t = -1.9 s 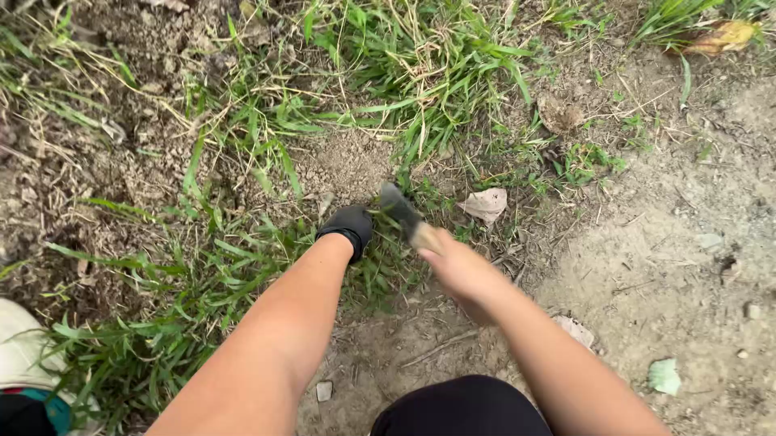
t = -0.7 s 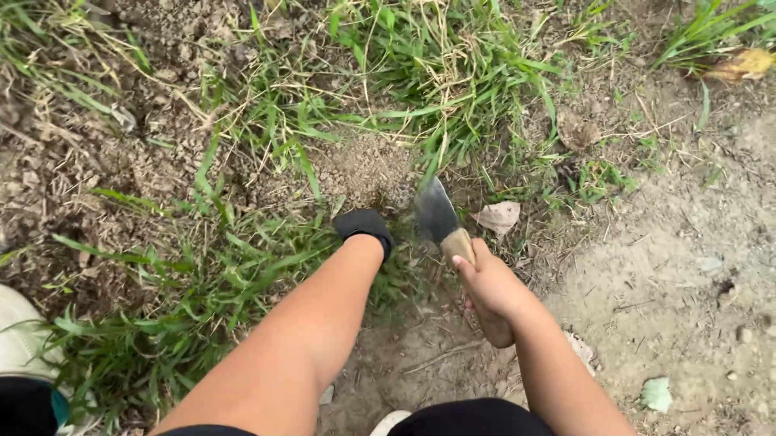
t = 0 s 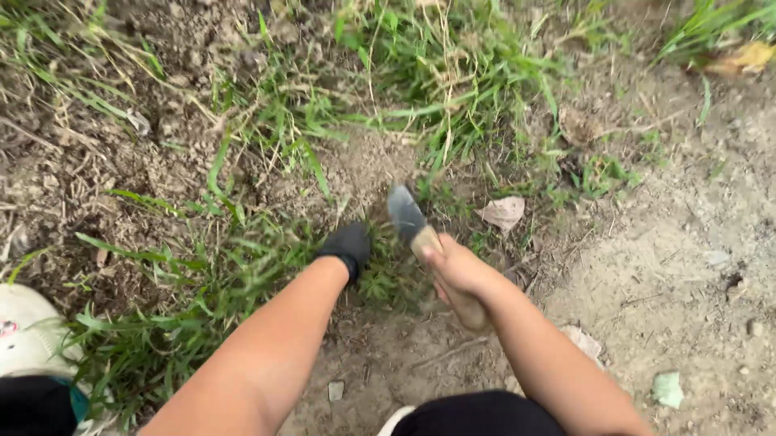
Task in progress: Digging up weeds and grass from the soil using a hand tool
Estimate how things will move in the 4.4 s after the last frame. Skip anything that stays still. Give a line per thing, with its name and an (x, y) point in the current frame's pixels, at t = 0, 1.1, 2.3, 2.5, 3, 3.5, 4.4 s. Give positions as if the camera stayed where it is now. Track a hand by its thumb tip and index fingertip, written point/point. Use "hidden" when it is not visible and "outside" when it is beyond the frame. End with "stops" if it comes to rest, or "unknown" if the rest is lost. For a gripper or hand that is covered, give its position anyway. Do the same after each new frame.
wooden-handled weeding knife: (429, 248) (453, 275) (419, 271) (425, 265) (433, 259) (426, 251) (440, 292)
leafy weed clump with roots: (386, 266) (399, 258) (370, 261) (359, 249) (376, 257) (371, 237) (365, 305)
left hand: (372, 238)/(366, 244) (384, 240)/(380, 236) (357, 235)/(348, 238) (352, 226)/(345, 212) (379, 216)/(377, 195) (359, 206)/(347, 205) (383, 276)/(372, 264)
right hand: (418, 255)/(429, 249) (449, 285)/(452, 283) (415, 272)/(416, 272) (418, 265)/(421, 271) (430, 265)/(434, 268) (422, 255)/(425, 255) (438, 303)/(445, 303)

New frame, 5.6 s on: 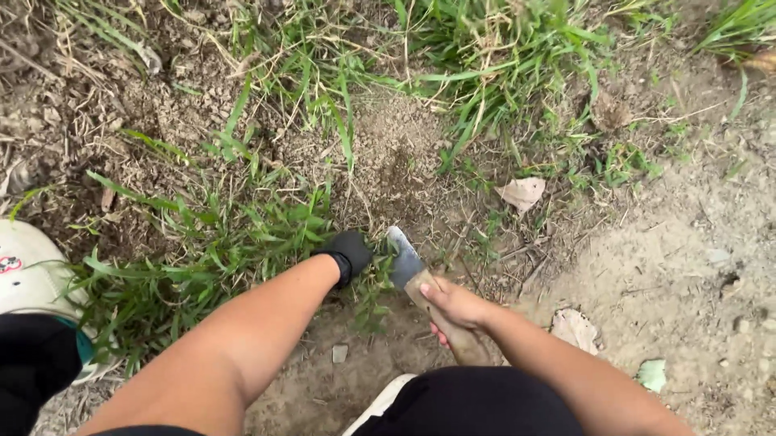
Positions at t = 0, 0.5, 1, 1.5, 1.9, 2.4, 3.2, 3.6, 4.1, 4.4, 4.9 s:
wooden-handled weeding knife: (426, 291) (454, 277) (435, 269) (429, 249) (410, 186) (420, 156) (455, 248) (445, 282) (446, 270) (432, 259) (445, 230)
leafy weed clump with roots: (373, 279) (372, 274) (359, 250) (350, 227) (306, 87) (311, 22) (302, 54) stops
small weed root piece: hidden hidden hidden hidden hidden hidden hidden (374, 240) (363, 240) (370, 214) (388, 150)
left hand: (365, 252)/(355, 255) (369, 256)/(355, 257) (355, 227)/(343, 228) (343, 204)/(330, 215) (314, 72)/(292, 85) outside (379, 240)/(386, 221) (363, 254)/(352, 258) (356, 244)/(342, 253) (363, 226)/(355, 223) (381, 146)/(371, 146)
right hand: (422, 289)/(418, 289) (443, 287)/(445, 276) (423, 279)/(429, 265) (424, 257)/(432, 259) (403, 196)/(413, 201) (413, 160)/(416, 162) (450, 257)/(457, 257) (443, 295)/(446, 285) (438, 279)/(443, 274) (424, 266)/(428, 265) (441, 236)/(442, 232)

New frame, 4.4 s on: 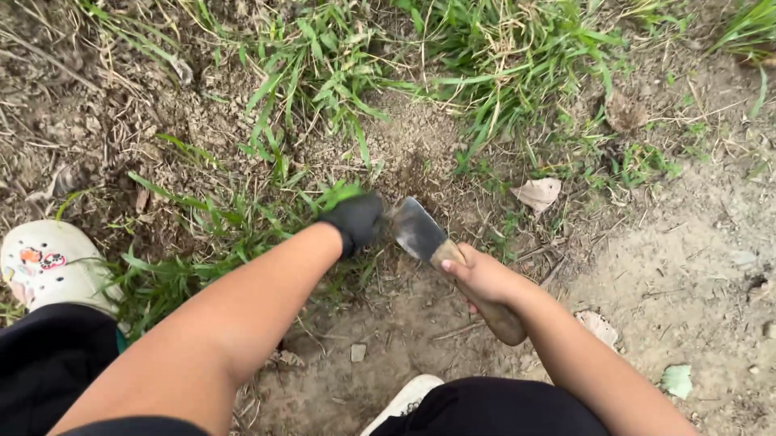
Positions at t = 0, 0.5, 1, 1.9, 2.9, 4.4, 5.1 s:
wooden-handled weeding knife: (451, 259) (464, 230) (477, 202) (443, 277) (451, 272) (405, 239) (378, 265)
small weed root piece: (388, 216) (407, 153) (395, 93) hidden hidden hidden hidden
thin pale weed stems: hidden hidden hidden (388, 251) (357, 209) (350, 223) (346, 227)
left hand: (382, 228)/(373, 225) (401, 148)/(390, 149) (391, 85)/(380, 73) (381, 256)/(378, 259) (367, 218)/(354, 223) (352, 223)/(354, 225) (364, 242)/(356, 248)
right hand: (443, 265)/(446, 265) (461, 235)/(461, 232) (477, 206)/(473, 202) (436, 283)/(440, 281) (446, 279)/(448, 279) (393, 253)/(407, 248) (358, 275)/(377, 271)

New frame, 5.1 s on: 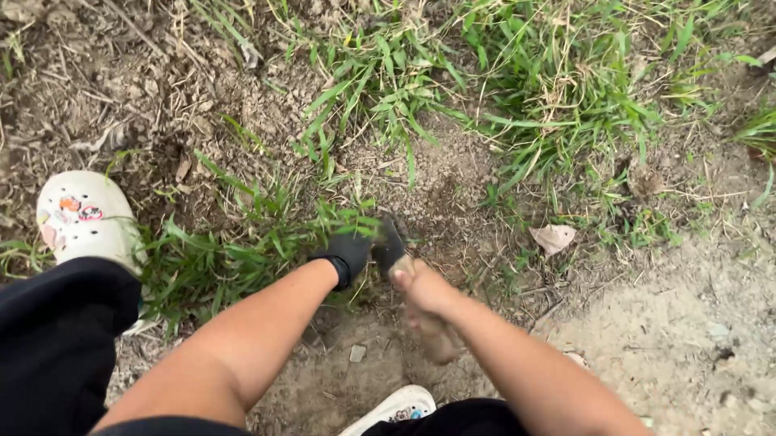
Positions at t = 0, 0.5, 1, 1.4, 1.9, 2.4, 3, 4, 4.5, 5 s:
wooden-handled weeding knife: (405, 275) (439, 269) (473, 218) (527, 200) (464, 190) (440, 229) (384, 255) (356, 261) (367, 231) (403, 224)
thin pale weed stems: (364, 226) (381, 192) (416, 140) (451, 26) hidden hidden hidden hidden hidden hidden
small grass sprig: hidden hidden hidden hidden hidden hidden hidden (336, 186) (324, 137) (391, 7)
left hand: (379, 244)/(369, 248) (382, 195)/(377, 189) (423, 110)/(411, 125) (472, 18)/(425, 2) (447, 114)/(422, 105) (345, 224)/(326, 232) (358, 191)/(346, 196) (339, 190)/(333, 193) (325, 151)/(315, 159) outside/(386, 17)
right hand: (387, 281)/(401, 280) (424, 274)/(432, 277) (475, 222)/(473, 222) (527, 201)/(522, 203) (460, 197)/(460, 196) (428, 234)/(448, 226) (373, 258)/(393, 259) (334, 267)/(352, 266) (359, 235)/(374, 231) (397, 229)/(406, 222)

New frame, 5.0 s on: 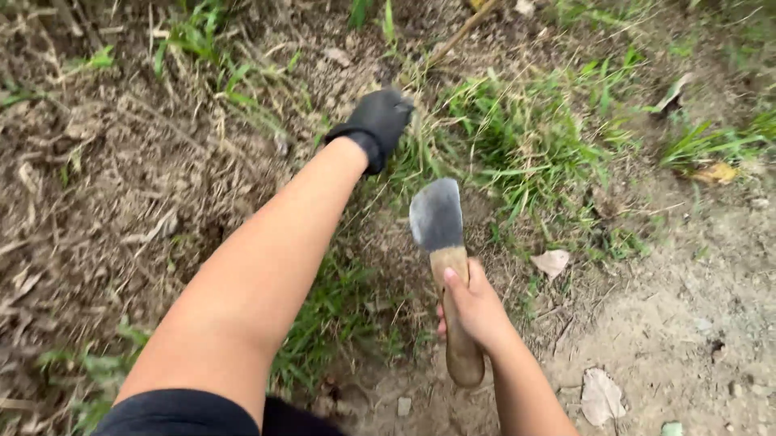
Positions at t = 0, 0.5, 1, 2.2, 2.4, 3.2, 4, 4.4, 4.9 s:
wooden-handled weeding knife: (450, 268) (470, 258) (393, 336) (370, 328) (371, 325) (358, 320) (357, 322) (377, 333) (356, 329)
small grass tuft with roots: hidden hidden hidden hidden hidden (329, 301) (329, 301) (315, 311) (280, 278)
left hand: (413, 102)/(405, 113) (415, 132)/(406, 116) (323, 308)/(345, 285) (322, 283)/(315, 277) (321, 280)/(315, 276) (328, 284)/(321, 284) (331, 281)/(322, 285) (313, 297)/(304, 303) (275, 282)/(265, 288)
right hand: (449, 272)/(449, 267) (460, 263)/(466, 262) (389, 344)/(393, 341) (361, 331)/(374, 325) (347, 335)/(364, 326) (347, 322)/(356, 317) (357, 318)/(358, 322) (362, 342)/(375, 340) (341, 347)/(357, 331)

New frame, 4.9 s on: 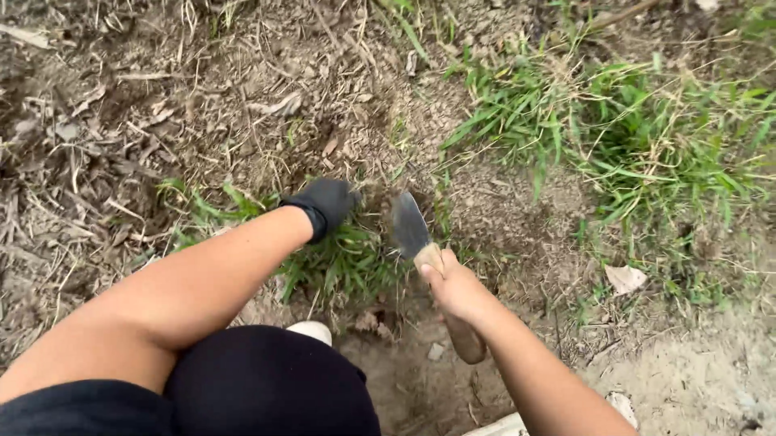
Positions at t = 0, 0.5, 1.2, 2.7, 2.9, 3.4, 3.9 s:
wooden-handled weeding knife: (430, 263) (452, 239) (585, 207) (440, 210) (449, 213) (476, 201) (452, 220)
small grass tuft with roots: (361, 194) (382, 154) (620, 25) hidden hidden hidden hidden
small green grass shoot: hidden hidden hidden (387, 148) (384, 147) (415, 101) (389, 143)
left hand: (357, 196)/(344, 199) (368, 157)/(358, 155) (610, 67)/(574, 61) (381, 149)/(374, 162) (376, 148)/(376, 149) (422, 106)/(414, 123) (383, 167)/(366, 168)
right hand: (414, 272)/(427, 266) (445, 243)/(450, 246) (591, 203)/(578, 207) (437, 211)/(441, 208) (446, 219)/(449, 213) (474, 206)/(477, 198) (446, 230)/(451, 225)

